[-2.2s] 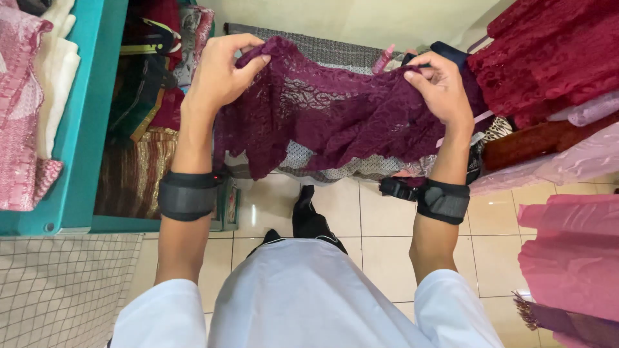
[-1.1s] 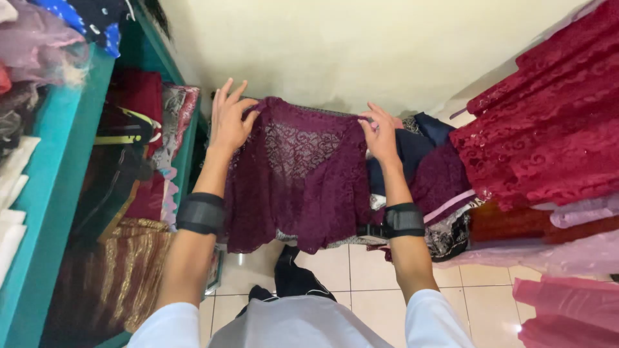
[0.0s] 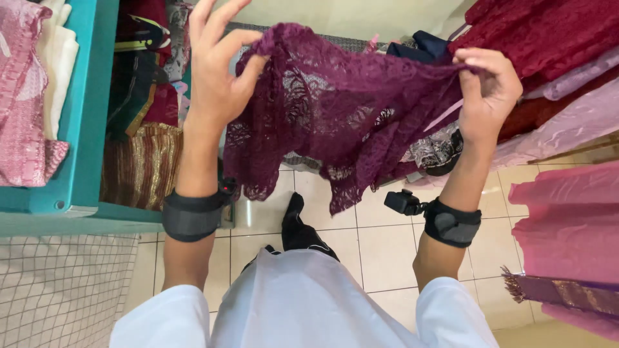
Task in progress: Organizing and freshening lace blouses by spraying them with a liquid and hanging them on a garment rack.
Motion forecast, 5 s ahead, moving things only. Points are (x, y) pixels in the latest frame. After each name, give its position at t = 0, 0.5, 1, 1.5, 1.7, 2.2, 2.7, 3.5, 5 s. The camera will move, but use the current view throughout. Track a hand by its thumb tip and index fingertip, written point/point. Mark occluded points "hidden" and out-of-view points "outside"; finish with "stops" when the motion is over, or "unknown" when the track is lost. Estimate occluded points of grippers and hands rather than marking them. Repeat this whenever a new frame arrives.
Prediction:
purple lace blouse: (329, 111) (323, 43) (308, 52) (296, 71) (295, 75) (295, 70) (297, 67) (300, 76) (295, 73)
left hand: (263, 56)/(257, 42) outside outside (270, 55)/(262, 48) (271, 56)/(260, 52) (265, 49)/(259, 48) (298, 36)/(295, 32) (293, 127)/(288, 120) (256, 87)/(251, 80)
right hand: (459, 69)/(465, 64) outside outside (320, 56)/(328, 53) (324, 67)/(328, 67) (303, 44)/(305, 43) (302, 66)/(302, 61) (331, 125)/(339, 116) (316, 89)/(320, 86)

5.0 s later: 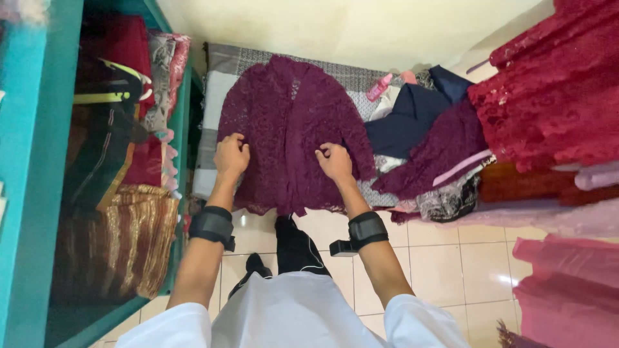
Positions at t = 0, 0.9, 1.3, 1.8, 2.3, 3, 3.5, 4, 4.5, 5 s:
purple lace blouse: (292, 135) (295, 115) (297, 121) (293, 103) (291, 112) (302, 127) (311, 130) (315, 132) (305, 125) (285, 127)
left hand: (247, 147)/(241, 138) (233, 93)/(226, 76) (280, 65)/(271, 54) (280, 39)/(277, 31) (274, 94)/(270, 78) (290, 150)/(288, 135) (309, 158)/(306, 144) (306, 164)/(298, 150) (278, 151)/(271, 138) (269, 157)/(265, 145)
right hand: (316, 153)/(321, 147) (352, 75)/(355, 69) (327, 65)/(339, 69) (322, 40)/(323, 37) (346, 103)/(354, 96) (373, 156)/(380, 156) (426, 132)/(429, 130) (426, 131)/(439, 128) (429, 115)/(437, 111) (331, 177)/(340, 175)

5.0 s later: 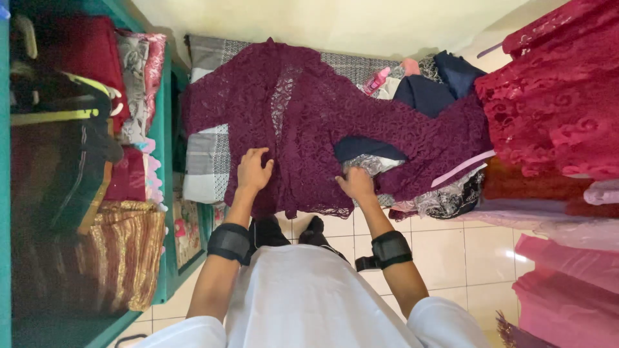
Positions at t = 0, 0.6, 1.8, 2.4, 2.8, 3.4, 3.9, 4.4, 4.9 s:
purple lace blouse: (286, 128) (296, 138) (285, 136) (287, 131) (290, 121) stops
small pink spray bottle: (376, 80) (376, 80) (376, 80) (376, 80) (376, 80) (376, 80) (384, 65) (368, 65) (358, 106)
left hand: (272, 161)/(267, 148) (242, 194)/(228, 185) (230, 228)/(213, 213) (247, 185)/(238, 168) (270, 122)/(262, 101) (270, 129)/(260, 106) (276, 104)/(269, 87) (270, 94)/(261, 79) (250, 95)/(251, 80)
right hand: (337, 178)/(347, 174) (344, 212)/(348, 205) (337, 230)/(341, 220) (314, 184)/(319, 174) (299, 118)/(310, 99) (299, 118)/(311, 97) (378, 67)/(393, 53) (376, 57)/(374, 57) (360, 95)/(362, 93)

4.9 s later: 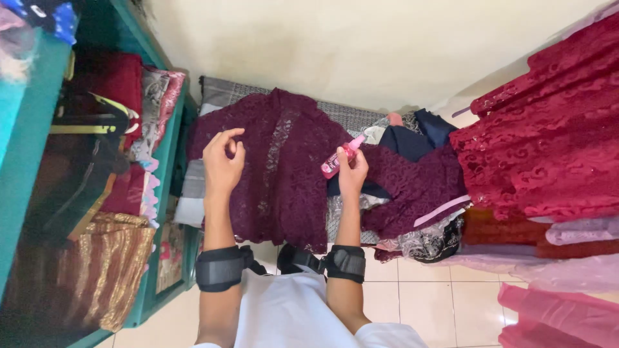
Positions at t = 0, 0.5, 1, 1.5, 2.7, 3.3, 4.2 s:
small pink spray bottle: (340, 158) (322, 179) (326, 196) (330, 200) (333, 206) (334, 235) (328, 290)
left hand: (239, 143)/(241, 130) (224, 168)/(223, 158) (217, 175)/(216, 165) (219, 172)/(218, 162) (217, 188)/(218, 179) (223, 223)/(222, 214) (205, 307)/(203, 298)
right hand: (341, 148)/(343, 146) (330, 171)/(334, 152) (337, 189)/(346, 166) (343, 192)/(350, 167) (333, 200)/(350, 181) (326, 240)/(343, 220) (320, 298)/(337, 283)

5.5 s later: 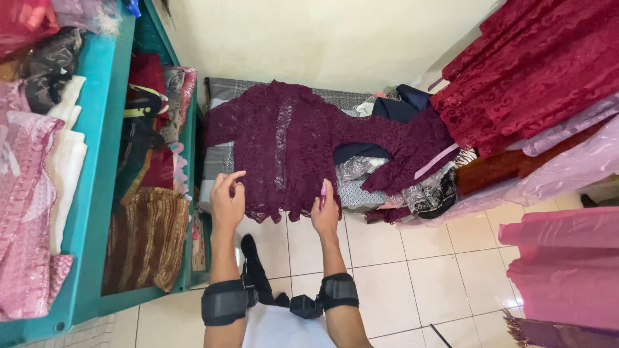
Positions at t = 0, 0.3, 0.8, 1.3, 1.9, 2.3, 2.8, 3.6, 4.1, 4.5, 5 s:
small pink spray bottle: (323, 196) (291, 195) (273, 189) (285, 186) (301, 159) (314, 144) (346, 134) (413, 147) (399, 137) (387, 133) (360, 115)
left hand: (239, 185)/(244, 173) (235, 189)/(239, 177) (231, 186)/(234, 174) (239, 182)/(241, 171) (246, 140)/(249, 130) (253, 122)/(255, 113) (280, 104)/(283, 95) (310, 131)/(312, 122) (289, 132)/(290, 122) (290, 124)/(290, 115) (271, 106)/(271, 97)
right hand: (317, 198)/(327, 177) (289, 199)/(293, 175) (272, 196)/(269, 172) (283, 193)/(283, 168) (298, 167)/(301, 143) (310, 153)/(317, 130) (341, 141)/(351, 119) (407, 148)/(424, 129) (393, 140)/(408, 120) (382, 136)/(394, 116) (356, 119)/(362, 99)

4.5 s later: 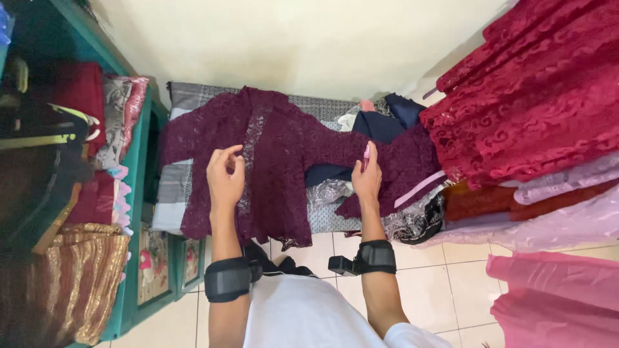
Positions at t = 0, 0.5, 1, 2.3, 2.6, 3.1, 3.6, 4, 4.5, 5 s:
small pink spray bottle: (366, 159) (336, 136) (303, 124) (265, 105) (251, 107) (231, 113) (227, 120) (258, 131) (311, 141) (330, 152)
left hand: (240, 158)/(241, 147) (219, 136)/(219, 125) (187, 117)/(187, 106) (155, 121)/(154, 111) (149, 129)/(147, 118) (140, 139)/(137, 128) (131, 144)/(127, 134) (134, 146)/(132, 135) (149, 146)/(147, 134) (160, 162)/(158, 151)
right hand: (360, 160)/(374, 139) (332, 139)/(339, 117) (300, 127)/(306, 106) (263, 109)/(264, 85) (250, 112)/(249, 88) (232, 119)/(226, 94) (227, 125)/(220, 101) (258, 137)/(255, 113) (308, 147)/(312, 125) (325, 156)/(332, 135)

